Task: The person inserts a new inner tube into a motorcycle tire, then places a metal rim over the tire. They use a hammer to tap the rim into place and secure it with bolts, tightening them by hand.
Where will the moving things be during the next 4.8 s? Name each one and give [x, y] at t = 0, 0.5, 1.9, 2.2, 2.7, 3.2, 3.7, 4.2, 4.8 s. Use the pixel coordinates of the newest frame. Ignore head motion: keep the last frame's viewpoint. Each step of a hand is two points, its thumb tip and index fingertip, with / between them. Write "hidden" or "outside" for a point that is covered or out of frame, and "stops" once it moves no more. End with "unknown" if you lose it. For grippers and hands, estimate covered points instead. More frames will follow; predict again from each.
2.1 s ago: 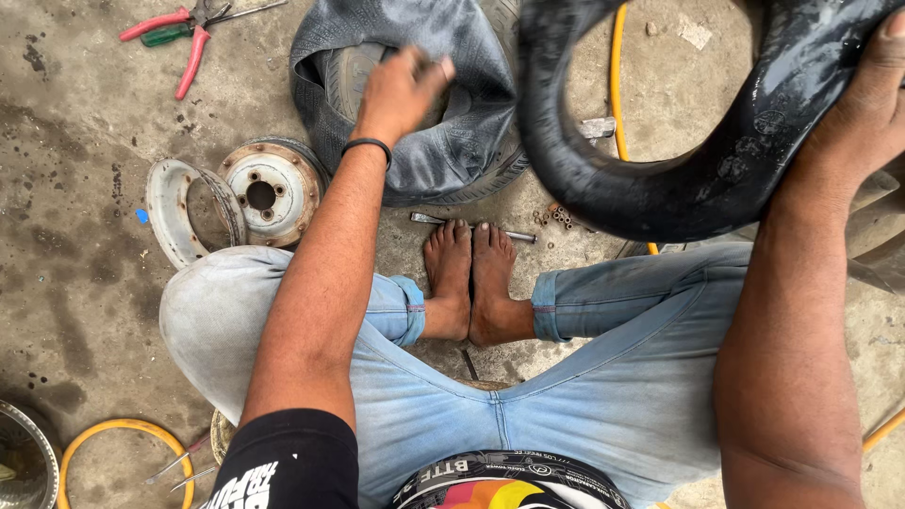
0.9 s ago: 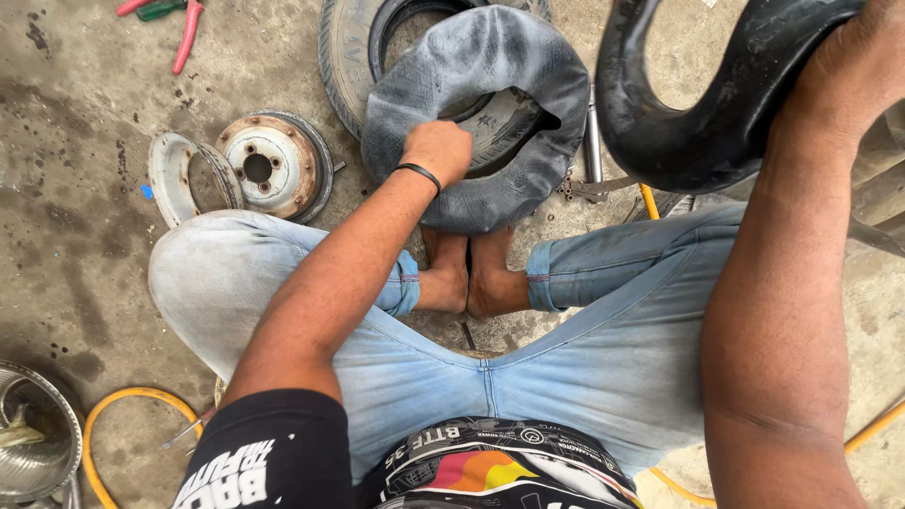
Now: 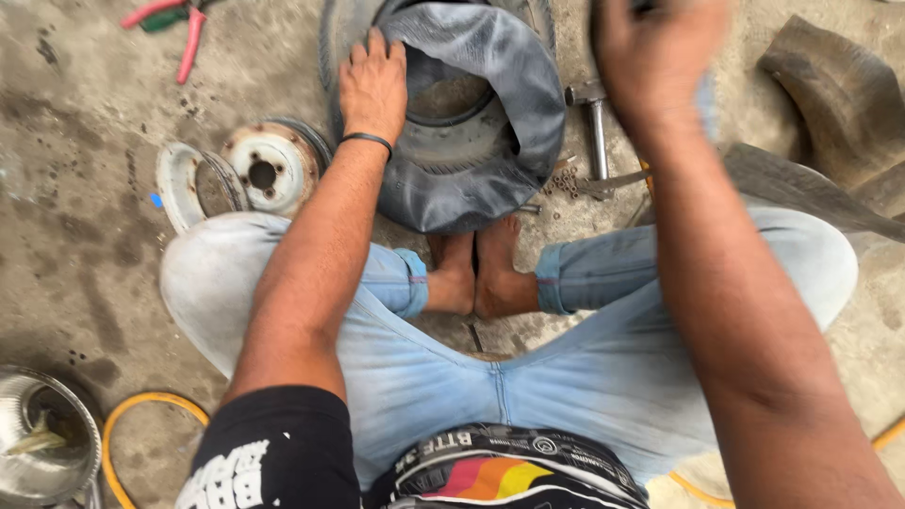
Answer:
black inner tube with blue stripe: [651, 57] [537, 101] [545, 102] [525, 122] [545, 77] [521, 166] [536, 94] [516, 153] [520, 155]
grey rubber tire liner: [467, 120] [440, 165] [470, 169] [461, 177] [505, 154] [496, 185] [496, 134] [504, 155] [500, 151]
left hand: [389, 80]/[394, 48] [408, 97]/[413, 39] [420, 102]/[427, 67] [423, 76]/[423, 78] [419, 92]/[426, 79] [442, 110]/[443, 114] [434, 91]/[446, 66] [438, 104]/[444, 90] [467, 116]/[514, 74]
right hand: [618, 2]/[634, 19] [452, 99]/[491, 63] [469, 167]/[494, 142] [451, 206]/[459, 203] [505, 171]/[516, 156] [476, 231]/[479, 229] [513, 197]/[507, 178] [469, 225]/[474, 215] [452, 168]/[450, 161]

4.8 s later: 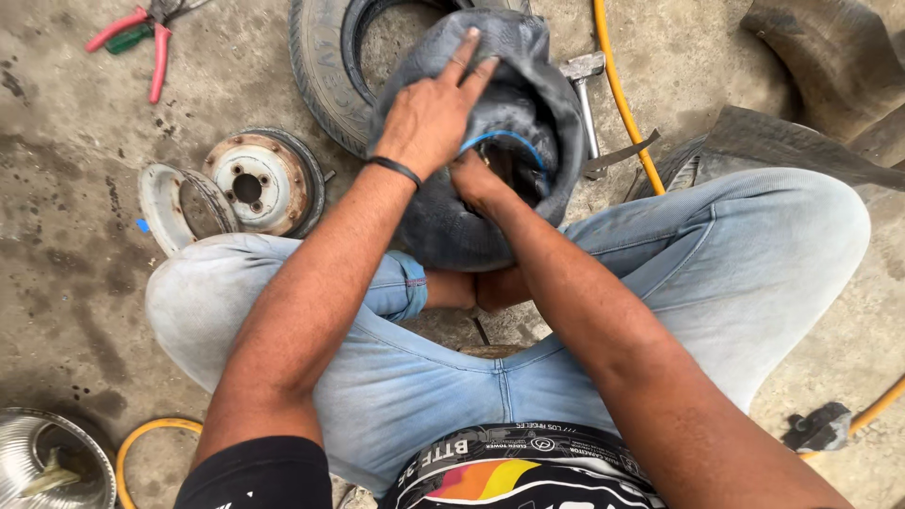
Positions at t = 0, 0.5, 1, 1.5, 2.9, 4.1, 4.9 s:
black inner tube with blue stripe: [502, 141] [556, 89] [521, 185] [555, 93] [521, 117] [544, 48] [655, 62]
grey rubber tire liner: [481, 141] [514, 84] [506, 103] [482, 94] [458, 94] [589, 61] [605, 96]
small dusty tire: [396, 49] [396, 49] [396, 49] [396, 49] [396, 49] [413, 52] [439, 156]
left hand: [442, 111]/[485, 61] [464, 91]/outside [502, 134]/[488, 98] [450, 73]/[432, 22] [389, 15]/[385, 19] [465, 112]/[427, 135] [495, 217]/[470, 216]
right hand: [433, 163]/[430, 155] [502, 74]/[500, 46] [577, 38]/[532, 29] [473, 75]/[462, 70] [410, 133]/[409, 127] outside [456, 96]/[478, 56]

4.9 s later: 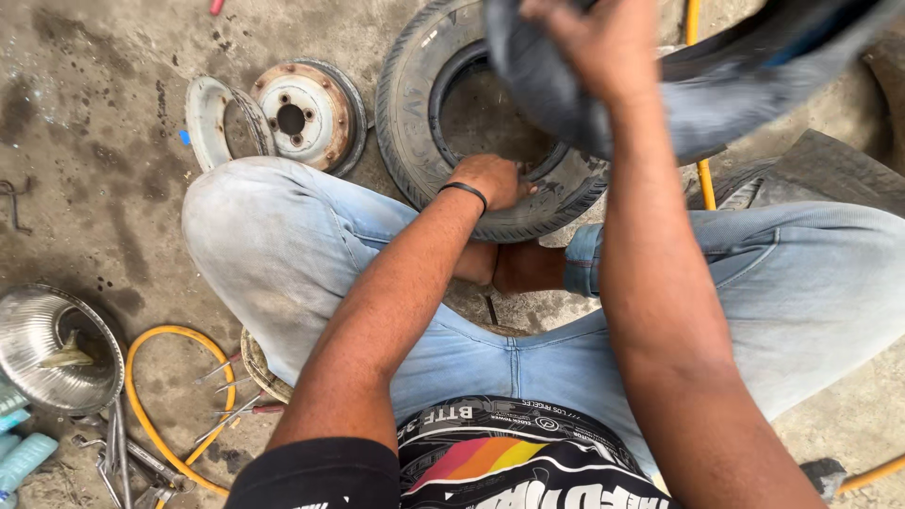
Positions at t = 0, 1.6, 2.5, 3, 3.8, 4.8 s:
black inner tube with blue stripe: [749, 57] [625, 85] [611, 83] [600, 94] [586, 115] [528, 104]
grey rubber tire liner: [686, 85] [577, 111] [589, 113] [586, 98] [593, 96] [580, 102]
left hand: [538, 191]/[512, 186] [497, 55]/[496, 50] unknown
right hand: [529, 56]/[562, 18] [496, 157]/[520, 125] [480, 140]/[499, 127] [490, 139]/[504, 133] [483, 172]/[500, 159] [473, 170]/[501, 159]

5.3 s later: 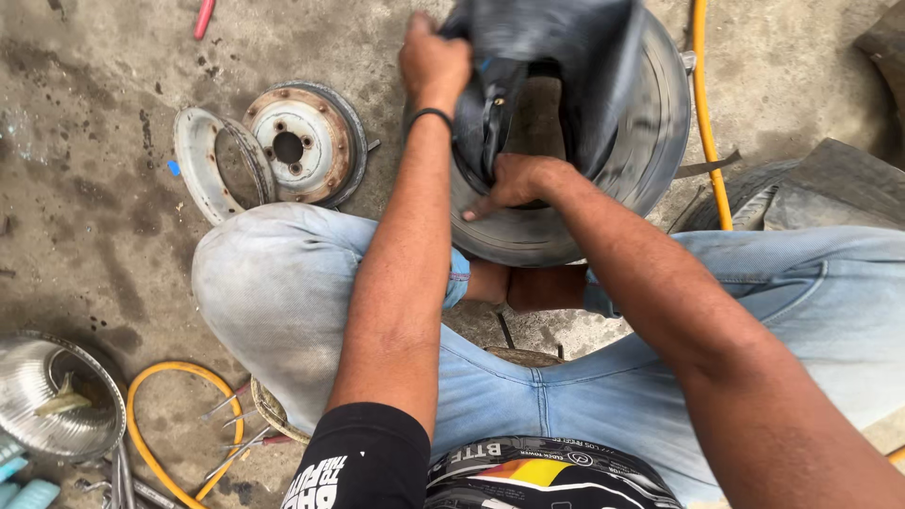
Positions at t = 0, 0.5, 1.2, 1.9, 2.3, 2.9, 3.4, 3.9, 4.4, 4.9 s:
black inner tube with blue stripe: [498, 106] [543, 126] [506, 175] hidden hidden hidden hidden hidden hidden hidden
grey rubber tire liner: [552, 78] [535, 86] [539, 112] [544, 115] [507, 113] [504, 109] [520, 117] [517, 114] [530, 127] [522, 128]
small dusty tire: [552, 130] [527, 140] [527, 140] [527, 140] [510, 147] [527, 134] stops
left hand: [444, 46]/[431, 30] [469, 52]/[490, 18] [515, 57]/[522, 17] [538, 69]/[568, 44] [451, 50]/[459, 37] [513, 93]/[506, 74] [522, 90]/[506, 59] [512, 75]/[498, 55] [518, 102]/[488, 9] [487, 83]/[486, 2]
right hand: [472, 220]/[513, 189] [476, 155]/[511, 115] [486, 204]/[509, 181] [476, 178]/[493, 163] [448, 210]/[480, 176] [471, 166]/[495, 136] [483, 188]/[501, 160] [499, 116]/[497, 122] [481, 167]/[507, 162] [484, 158]/[507, 156]

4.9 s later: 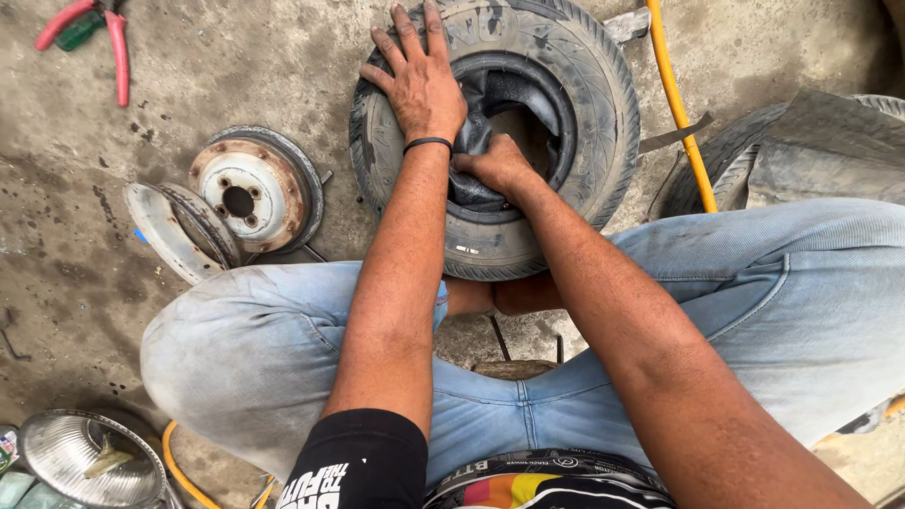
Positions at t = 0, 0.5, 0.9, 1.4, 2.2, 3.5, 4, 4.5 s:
grey rubber tire liner: [492, 124] [487, 127] [475, 125] [472, 123] [467, 111] [490, 94] [444, 52] [444, 52]
small dusty tire: [495, 136] [495, 136] [497, 137] [498, 136] [493, 129] [500, 131] [461, 142] [468, 104]
left hand: [446, 81]/outside [451, 89]/[420, 6] [436, 143]/[367, 57] [434, 149]/[359, 58] [426, 117]/[347, 64] [403, 75]/[355, 52] [432, 88]/[423, 86] [454, 167]/[466, 157]
right hand: [454, 166]/[482, 155] [450, 155]/[471, 149] [454, 140]/[479, 131] [446, 162]/[466, 150] [434, 145]/[455, 148] [427, 119]/[437, 133] [449, 73]/[458, 41] [870, 235]/[882, 239]

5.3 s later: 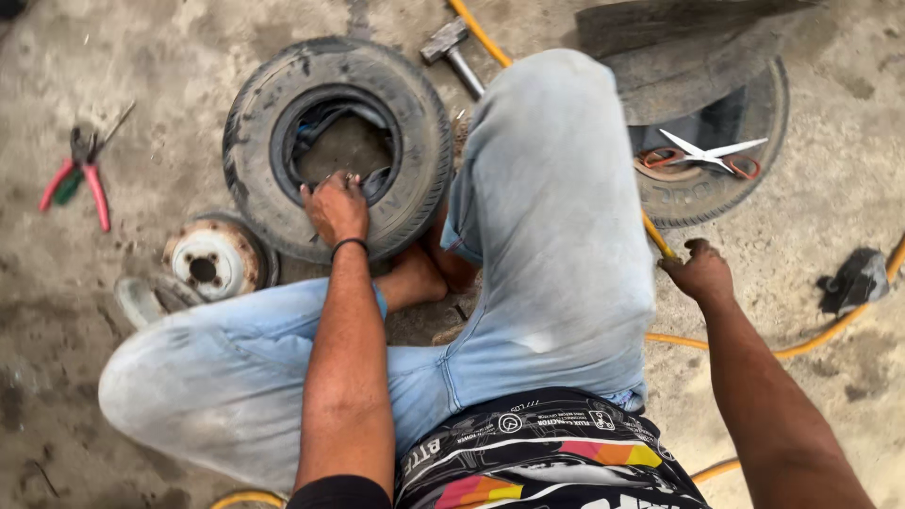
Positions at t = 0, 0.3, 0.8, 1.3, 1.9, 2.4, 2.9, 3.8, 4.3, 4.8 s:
yellow air hose: [653, 235] [485, 48] [443, 52] [251, 75] [498, 92] [510, 84] [519, 80] stops
left hand: [354, 174]/[349, 175] [357, 185]/[351, 188] [351, 193]/[352, 181] [361, 187]/[361, 185] [348, 182]/[336, 170] [348, 182]/[341, 164] [336, 160]/[344, 172] stops
right hand: [660, 257]/[685, 246] [665, 271]/[666, 261] [770, 179]/[774, 157] [262, 306]/[259, 254] [326, 169]/[337, 156] [344, 177]/[353, 165] [359, 176]/[363, 163] [353, 180]/[360, 163] stops

